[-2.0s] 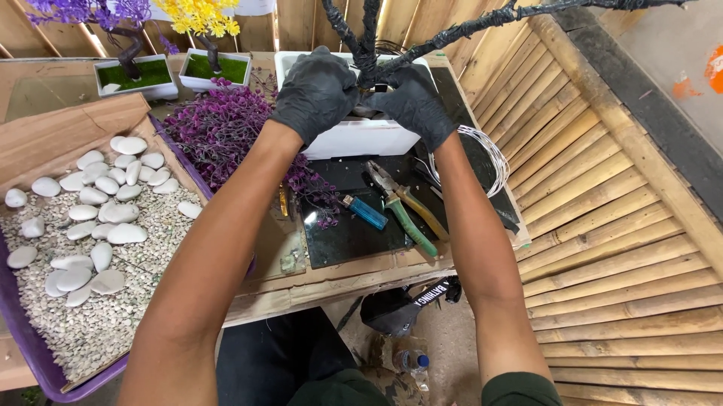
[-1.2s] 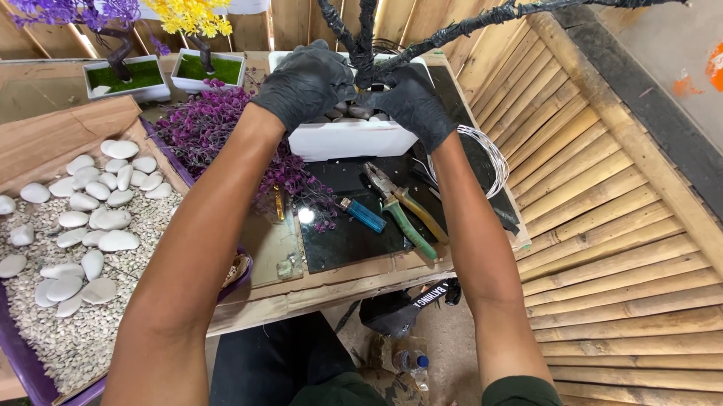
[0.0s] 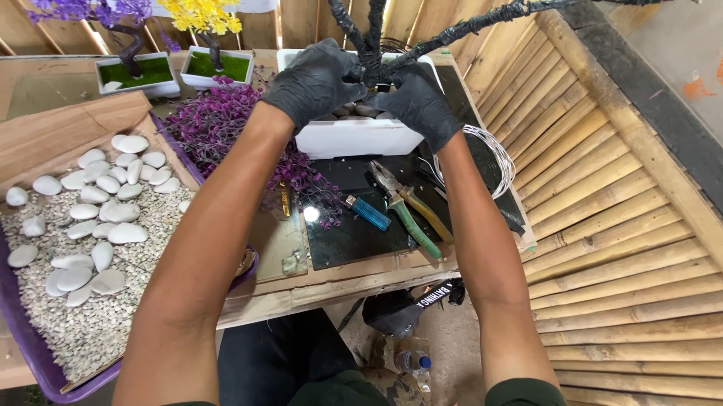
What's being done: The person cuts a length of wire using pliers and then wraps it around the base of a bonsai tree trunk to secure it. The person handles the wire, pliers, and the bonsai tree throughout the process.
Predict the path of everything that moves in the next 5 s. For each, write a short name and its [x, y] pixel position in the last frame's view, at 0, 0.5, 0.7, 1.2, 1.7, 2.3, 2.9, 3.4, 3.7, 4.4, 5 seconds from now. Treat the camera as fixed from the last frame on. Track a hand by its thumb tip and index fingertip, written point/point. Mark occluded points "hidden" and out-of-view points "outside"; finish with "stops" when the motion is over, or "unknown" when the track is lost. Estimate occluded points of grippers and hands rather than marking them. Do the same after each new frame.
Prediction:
left hand: [364, 88]/[349, 72] [366, 90]/[357, 77] [366, 90]/[351, 85] [366, 90]/[350, 77] [368, 89]/[347, 75] [366, 91]/[357, 71] [365, 90]/[360, 72] [362, 92]/[360, 73] [364, 94]/[360, 74] [362, 94]/[361, 76] [338, 92]/[361, 73]
right hand: [363, 92]/[371, 90] [386, 83]/[383, 86] [403, 96]/[389, 83] [399, 109]/[385, 98] [398, 104]/[396, 108] [389, 98]/[394, 106] [382, 95]/[382, 109] [385, 93]/[390, 110] [380, 91]/[389, 110] [381, 91]/[380, 104] [390, 91]/[381, 103]

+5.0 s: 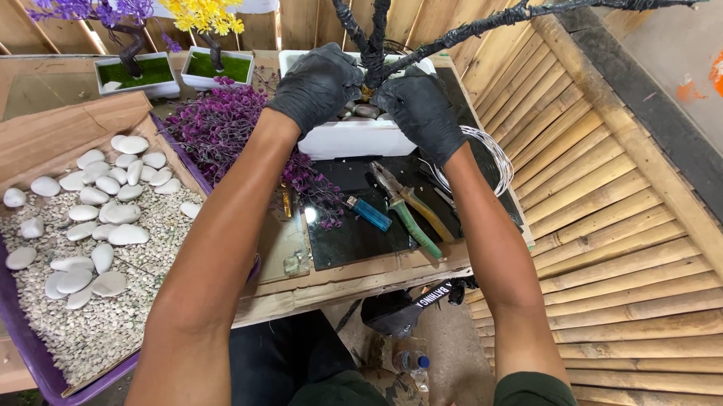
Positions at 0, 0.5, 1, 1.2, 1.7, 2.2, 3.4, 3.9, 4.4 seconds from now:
left hand: [338, 94]/[361, 75] [350, 95]/[360, 78] [348, 95]/[360, 78] [359, 94]/[360, 81] [338, 87]/[356, 81] [341, 84]/[359, 79] [362, 92]/[361, 80] [342, 81]/[351, 91] [342, 83]/[348, 96]
right hand: [391, 93]/[382, 105] [383, 95]/[378, 107] [382, 96]/[380, 94] [389, 89]/[384, 91] [384, 71]/[401, 63] [390, 64]/[384, 64] [380, 98]/[385, 91] [378, 97]/[383, 95] [374, 97]/[378, 85]

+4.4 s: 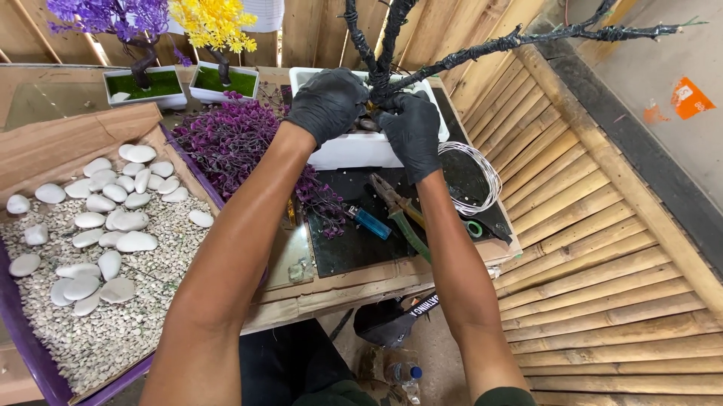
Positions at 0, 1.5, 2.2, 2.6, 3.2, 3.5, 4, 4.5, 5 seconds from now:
left hand: [346, 98]/[351, 109] [347, 105]/[361, 78] [352, 98]/[360, 92] [359, 103]/[348, 98] [365, 107]/[351, 102] [365, 108]/[355, 120] [352, 100]/[357, 89] [359, 113]/[363, 91] [368, 107]/[358, 98]

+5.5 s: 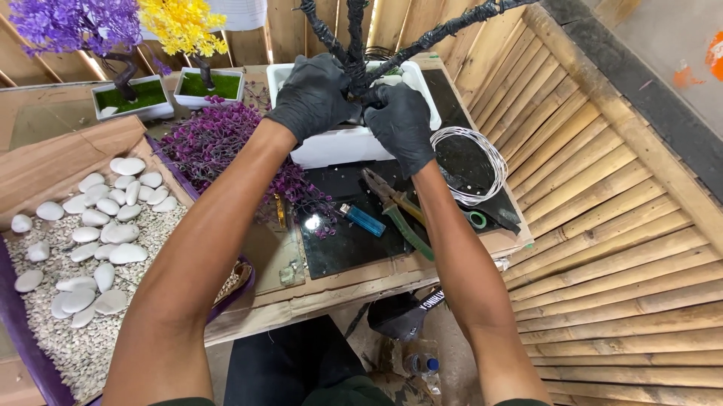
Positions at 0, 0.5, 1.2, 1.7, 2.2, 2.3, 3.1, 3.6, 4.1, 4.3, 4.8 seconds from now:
left hand: [367, 113]/[339, 91] [336, 99]/[333, 90] [345, 97]/[347, 82] [352, 96]/[339, 90] [350, 93]/[342, 88] [350, 90]/[344, 92] [351, 130]/[349, 103] [362, 136]/[354, 101] [359, 134]/[352, 101] [354, 138]/[352, 96] [338, 114]/[330, 102]
right hand: [374, 110]/[386, 120] [363, 107]/[362, 101] [359, 102]/[366, 110] [358, 101]/[371, 118] [359, 102]/[366, 116] [360, 102]/[363, 111] [359, 101]/[365, 116] [362, 102]/[362, 101] [361, 102]/[362, 101] [360, 100]/[365, 107] [358, 99]/[360, 95]

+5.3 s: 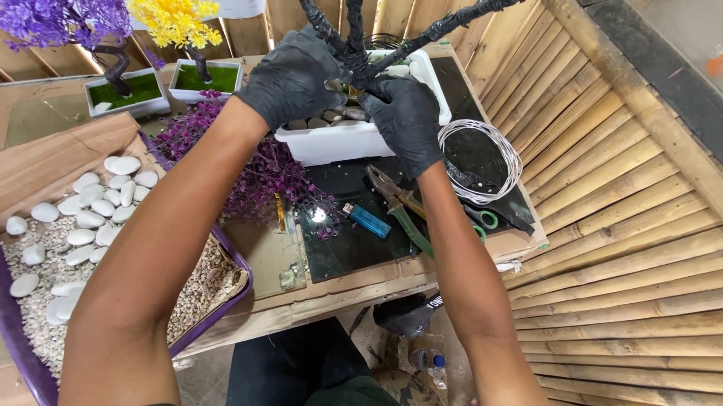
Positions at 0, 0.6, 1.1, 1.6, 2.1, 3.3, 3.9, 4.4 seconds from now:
left hand: [342, 89]/[329, 86] [348, 99]/[344, 85] [343, 89]/[324, 85] [335, 67]/[317, 81] [334, 68]/[317, 84] [349, 105]/[343, 99] [357, 103]/[343, 104] [358, 95]/[343, 99]
right hand: [362, 95]/[367, 101] [364, 96]/[367, 101] [362, 96]/[367, 104] [365, 94]/[375, 108] [364, 94]/[380, 113] [373, 98]/[366, 93] stops

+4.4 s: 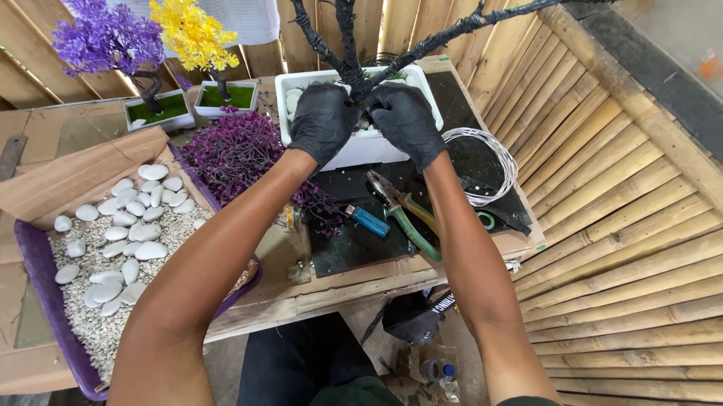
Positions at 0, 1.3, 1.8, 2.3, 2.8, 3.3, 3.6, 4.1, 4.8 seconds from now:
gold foil tie strip: [289, 218] [289, 218] [289, 218] [292, 215] [313, 228] [323, 265] [332, 262] [336, 256] [325, 265]
left hand: [358, 107]/[345, 110] [291, 259]/[285, 218] [287, 303]/[271, 279] [289, 295]/[281, 275] [269, 310]/[270, 293] [311, 279]/[319, 288] [317, 279]/[323, 284] [335, 279]/[337, 277] [333, 279]/[334, 272]
right hand: [371, 109]/[364, 105] [398, 85]/[392, 80] [369, 211]/[367, 207] [284, 232]/[291, 225] [318, 235]/[325, 233] [352, 281]/[334, 273] [357, 286]/[343, 280] [360, 288]/[346, 281] [344, 289]/[342, 286]

